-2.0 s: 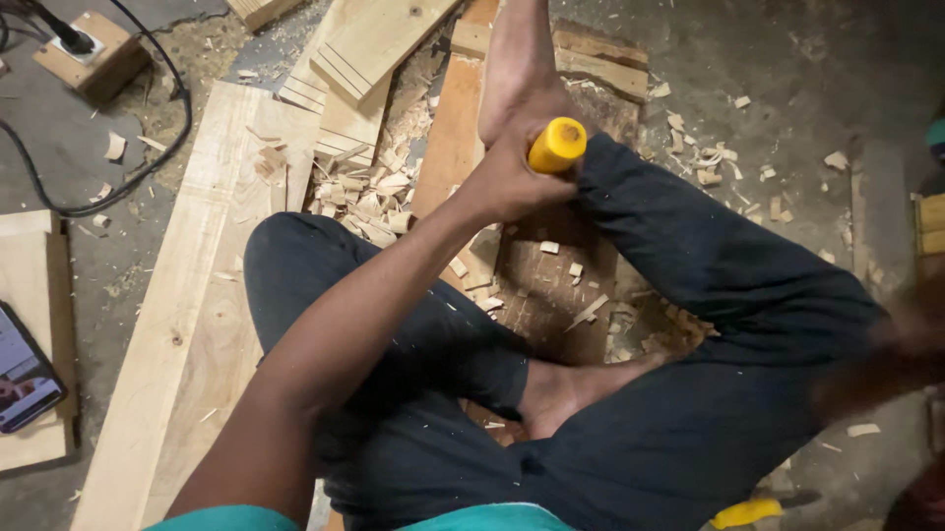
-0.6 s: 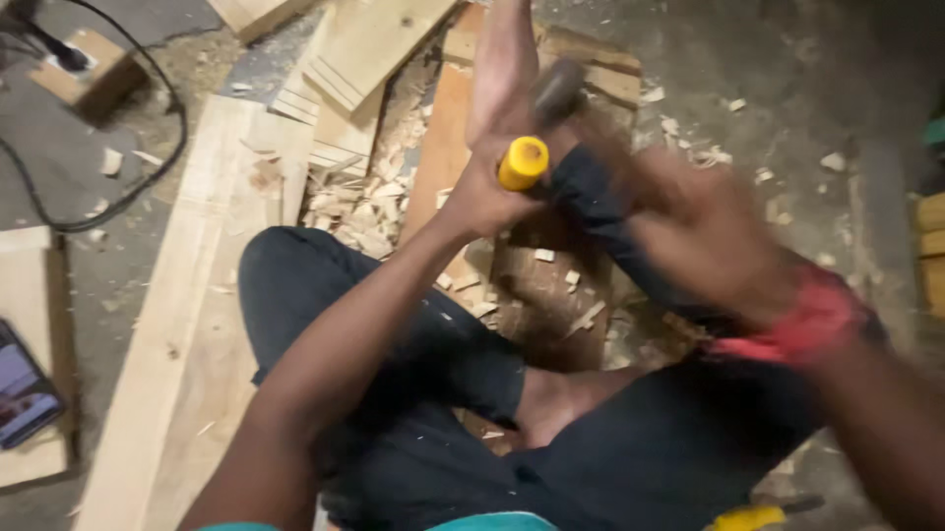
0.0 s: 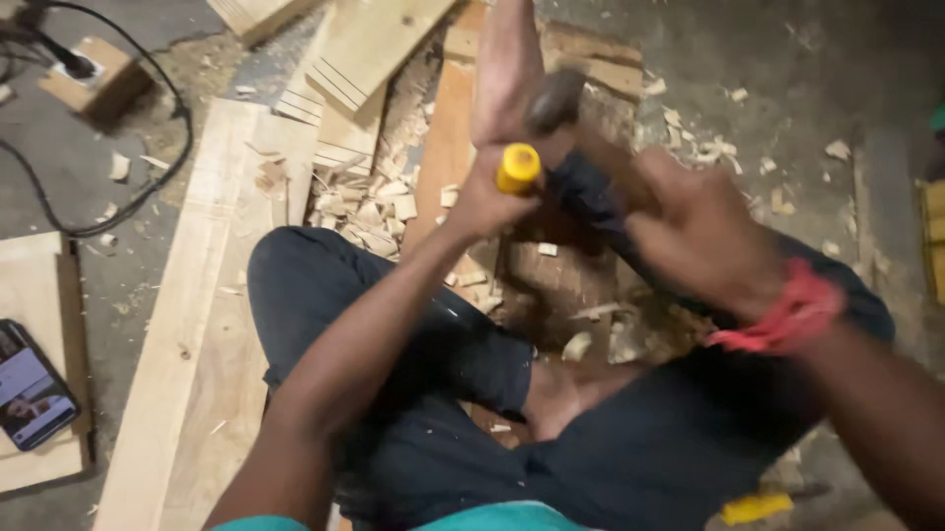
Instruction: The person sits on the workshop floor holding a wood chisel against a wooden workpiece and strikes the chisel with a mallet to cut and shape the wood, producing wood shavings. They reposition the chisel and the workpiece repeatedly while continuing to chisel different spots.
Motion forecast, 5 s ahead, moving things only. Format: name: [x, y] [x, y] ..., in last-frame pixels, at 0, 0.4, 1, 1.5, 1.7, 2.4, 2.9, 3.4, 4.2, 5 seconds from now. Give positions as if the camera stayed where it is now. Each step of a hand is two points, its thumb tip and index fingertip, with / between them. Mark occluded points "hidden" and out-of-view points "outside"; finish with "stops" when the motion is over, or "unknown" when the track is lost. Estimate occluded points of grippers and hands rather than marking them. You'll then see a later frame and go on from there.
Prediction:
yellow-handled chisel: [517, 170] [535, 178] [519, 198] [566, 152] [560, 157] [545, 154] [541, 172] [532, 148] [555, 152] [555, 147]
wooden-handled ball-peen hammer: [605, 156] [687, 211] [580, 212] [757, 245] [743, 252] [903, 272] [855, 283] [662, 218] [726, 264] [728, 246]
left hand: [551, 209]/[545, 198] [557, 214]/[553, 197] [546, 225]/[545, 207] [595, 191]/[588, 170] [583, 198]/[579, 181] [572, 186]/[570, 159] [558, 209]/[554, 199] [556, 187]/[560, 138] [577, 188]/[582, 151] [575, 186]/[577, 156]
right hand: [643, 218]/[643, 193] [642, 207]/[649, 178] [598, 251]/[609, 236] [687, 261]/[692, 252] [679, 282]/[684, 271] [726, 210]/[733, 180] [718, 209]/[718, 176] [645, 258]/[647, 241] [674, 293]/[674, 277] [679, 284]/[678, 268]

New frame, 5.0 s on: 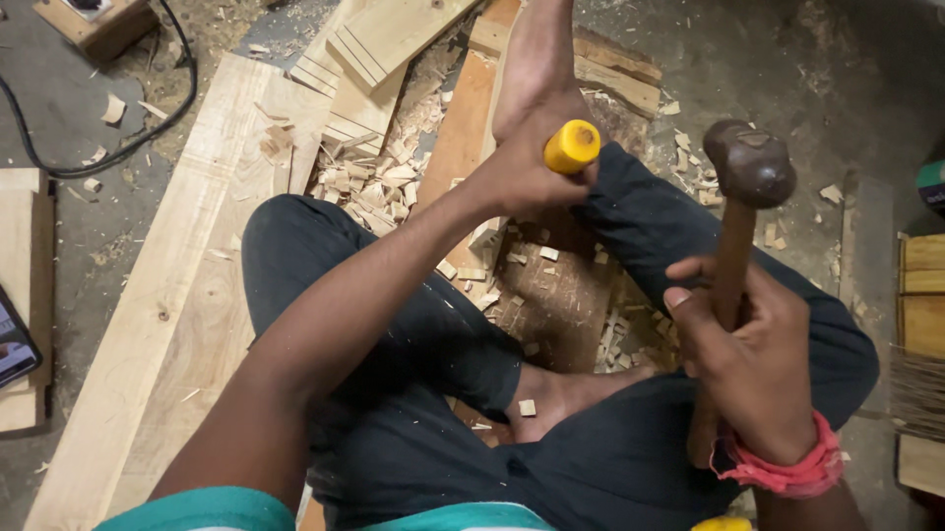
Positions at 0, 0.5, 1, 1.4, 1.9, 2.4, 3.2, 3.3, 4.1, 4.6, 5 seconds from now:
yellow-handled chisel: [570, 148] [566, 152] [534, 168] [552, 163] [542, 169] [540, 143] [563, 156] [564, 160] [556, 179] [547, 180] [547, 184]
wooden-handled ball-peen hammer: [731, 265] [852, 201] [626, 196] [736, 214] [840, 164] [908, 214] [793, 249] [794, 241] [727, 193] [753, 225] [797, 293]
left hand: [585, 189]/[591, 159] [583, 194]/[593, 137] [566, 201]/[583, 159] [563, 206]/[562, 189] [555, 210]/[554, 198] [557, 189]/[565, 173] [574, 198]/[585, 157] [574, 202]/[582, 163] [568, 226]/[574, 209] [559, 221]/[560, 209] [561, 228]/[561, 217]
right hand: [679, 297]/[679, 282] [747, 245]/[756, 218] [638, 244]/[645, 219] [616, 216]/[626, 189] [537, 172]/[544, 139] [780, 204]/[792, 188] [714, 258]/[730, 238] [719, 249]/[739, 227] [680, 199]/[693, 164] [707, 197]/[733, 153] [757, 231]/[772, 188]

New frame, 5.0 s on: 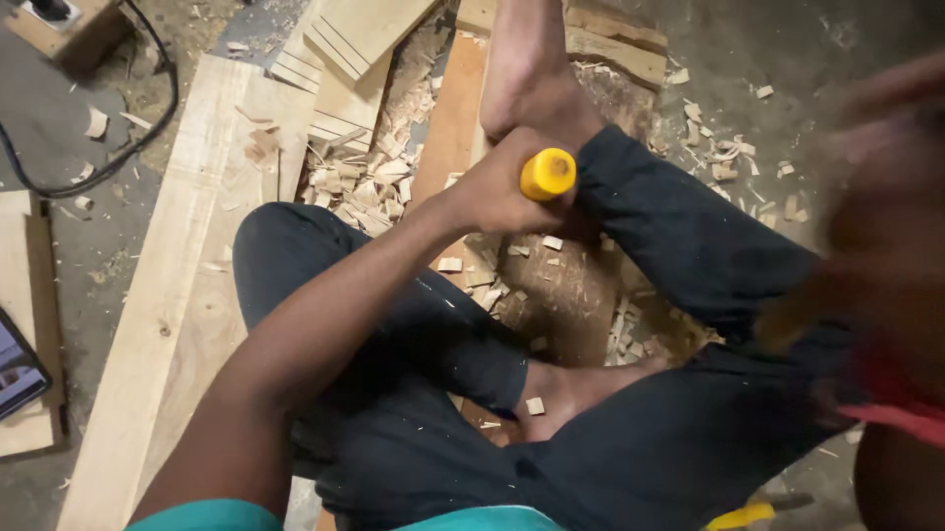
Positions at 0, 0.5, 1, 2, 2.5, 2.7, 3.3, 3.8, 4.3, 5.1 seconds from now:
yellow-handled chisel: [546, 174] [540, 184] [529, 179] [502, 157] [204, 217] [101, 299] [96, 366] [123, 293] [80, 381] [279, 110]
wooden-handled ball-peen hammer: [820, 299] [820, 223] [688, 183] [599, 260] [563, 384] stops
short pale notched wooden board: [480, 242] [480, 242] [480, 242] [480, 242] [480, 242] [502, 126] [571, 143] [545, 185] [573, 100] [541, 194]
left hand: [564, 220]/[562, 207] [556, 220]/[553, 211] [543, 228]/[545, 210] [524, 188]/[528, 178] [286, 153]/[263, 156] [169, 228]/[131, 235] [146, 310]/[130, 319] [179, 236]/[157, 241] [131, 318]/[117, 324] [339, 86]/[329, 86]
right hand: [775, 221]/[791, 172] [718, 239]/[716, 200] [682, 249]/[679, 209] [578, 285]/[584, 267] [522, 264]/[548, 233] [522, 188]/[514, 189] [524, 188]/[543, 174] [509, 239]/[505, 151] [531, 156]/[530, 64] [471, 237]/[489, 178]

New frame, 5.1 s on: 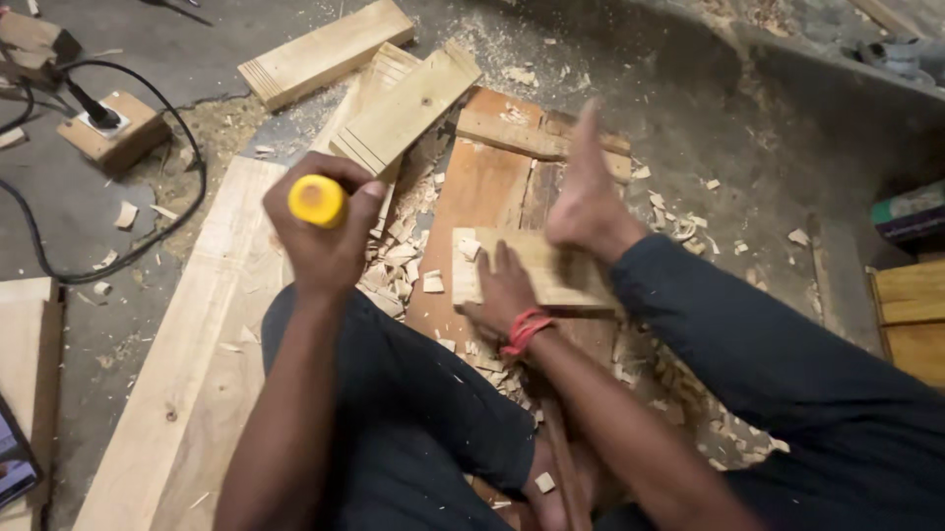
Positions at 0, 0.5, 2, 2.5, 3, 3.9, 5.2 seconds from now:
yellow-handled chisel: [317, 202] [450, 168] [483, 221] [475, 215] [483, 205] [481, 238] [448, 256]
wooden-handled ball-peen hammer: [558, 442] [559, 422] [562, 217] [767, 283] [579, 215] [625, 220] [589, 453]
left hand: [371, 183]/[361, 182] [483, 179]/[464, 172] [509, 228]/[501, 219] [505, 230]/[494, 233] [511, 225]/[499, 220] [507, 247]/[497, 246] [477, 294]/[484, 228]
right hand: [466, 311]/[482, 256] [525, 384]/[540, 353] [578, 254]/[583, 239] [573, 219]/[622, 156] [579, 252]/[575, 244] [612, 240]/[621, 267] [569, 419]/[572, 422]

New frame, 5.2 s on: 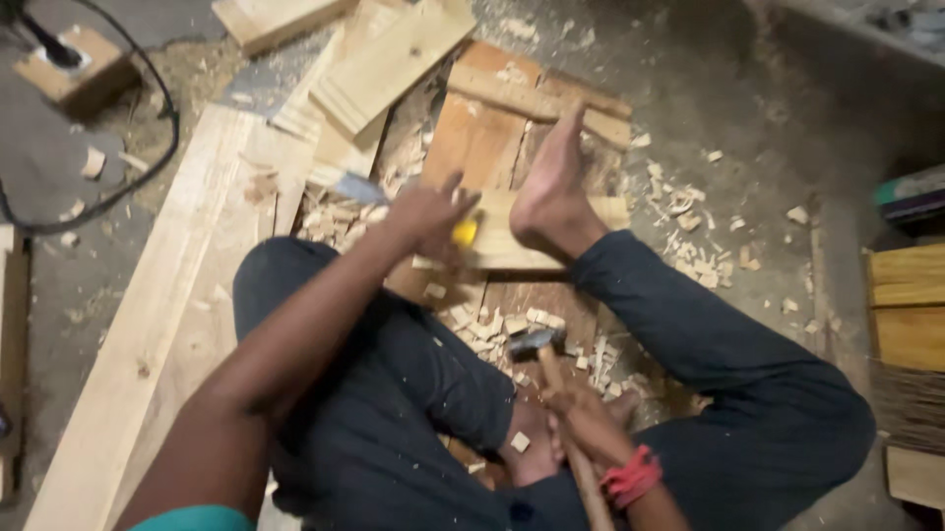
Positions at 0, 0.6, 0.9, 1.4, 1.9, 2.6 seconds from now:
yellow-handled chisel: [436, 220] [439, 212] [444, 203] [405, 153] [386, 158] [410, 135]
wooden-handled ball-peen hammer: [569, 420] [555, 423] stops
short pale notched wooden board: [526, 230] [541, 223] [537, 192] [495, 165] [490, 185] [488, 171]
left hand: [464, 260]/[474, 191] [456, 251]/[471, 201] [468, 227]/[450, 203] [431, 163]/[407, 144] [407, 166]/[392, 148] [444, 158]/[452, 106]
right hand: [551, 388]/[555, 390] [501, 225]/[498, 243] [502, 205]/[511, 201] [479, 196]/[508, 181] [478, 197]/[508, 193] [494, 226]/[517, 209]

